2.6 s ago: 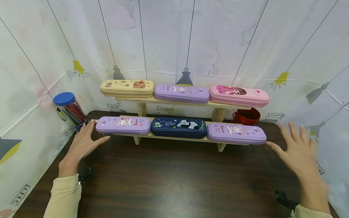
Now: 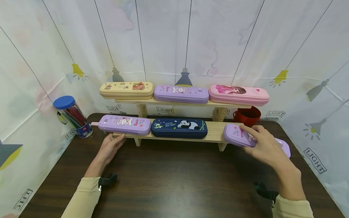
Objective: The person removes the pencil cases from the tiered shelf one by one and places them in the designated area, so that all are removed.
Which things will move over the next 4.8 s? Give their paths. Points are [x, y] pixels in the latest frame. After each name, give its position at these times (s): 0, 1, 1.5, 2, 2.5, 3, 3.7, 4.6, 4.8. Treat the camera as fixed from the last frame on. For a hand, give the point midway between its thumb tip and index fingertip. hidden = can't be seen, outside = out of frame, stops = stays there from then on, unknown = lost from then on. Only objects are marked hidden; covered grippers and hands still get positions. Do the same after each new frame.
purple bunny pencil case: [256, 140] [291, 162] [302, 173] [308, 183] [310, 182] stops
right hand: [245, 136] [282, 149] [296, 155] [301, 162] [300, 156] [273, 138] [216, 127] [186, 128] [186, 128]

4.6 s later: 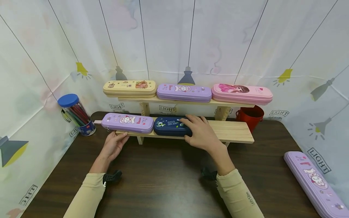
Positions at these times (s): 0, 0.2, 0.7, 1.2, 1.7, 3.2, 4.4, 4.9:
navy panda pencil case: [182, 126] [182, 126] [185, 128] [199, 128] [213, 135] [247, 143] [287, 170] [292, 186]
right hand: [188, 127] [188, 126] [192, 128] [203, 129] [216, 134] [248, 141] [286, 164] [288, 174]

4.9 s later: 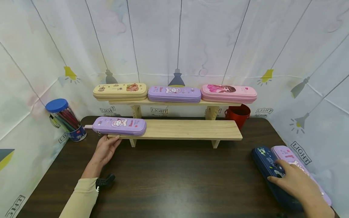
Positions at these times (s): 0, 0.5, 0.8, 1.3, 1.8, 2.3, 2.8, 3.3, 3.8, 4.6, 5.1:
purple bunny pencil case: [119, 126] [119, 126] [119, 126] [119, 126] [119, 126] [119, 126] [119, 126] [119, 126] [120, 125] [121, 126] [133, 128]
right hand: [273, 167] [273, 164] [264, 153] [241, 143] [216, 139] [193, 138] [179, 136] [162, 132] [145, 130] [146, 131] [152, 127]

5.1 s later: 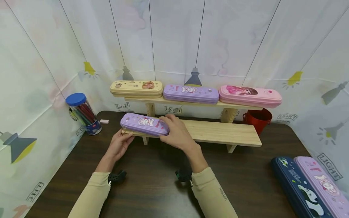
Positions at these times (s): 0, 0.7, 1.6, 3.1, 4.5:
purple bunny pencil case: [147, 125] [149, 128] [184, 132] [223, 156] [271, 189]
right hand: [166, 127] [155, 128] [189, 132] [226, 154] [268, 182]

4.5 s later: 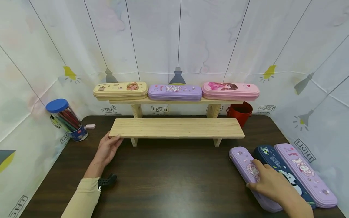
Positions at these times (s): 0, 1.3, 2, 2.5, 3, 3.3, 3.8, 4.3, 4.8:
pink princess pencil case: hidden hidden [230, 91] [230, 90] [231, 91] [232, 93] [232, 101] [228, 122] [225, 139]
right hand: [252, 170] [251, 145] [237, 97] [227, 90] [228, 91] [228, 93] [227, 102] [222, 121] [221, 137]

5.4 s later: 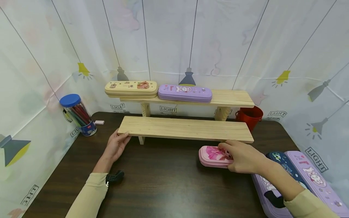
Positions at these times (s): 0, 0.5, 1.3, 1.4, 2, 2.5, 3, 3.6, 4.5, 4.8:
pink princess pencil case: [230, 158] [221, 162] [225, 172] [227, 174] [239, 182] [246, 184] stops
right hand: [226, 156] [218, 159] [215, 163] [215, 163] [231, 163] [238, 164] [235, 157] [221, 140] [200, 94] [195, 90]

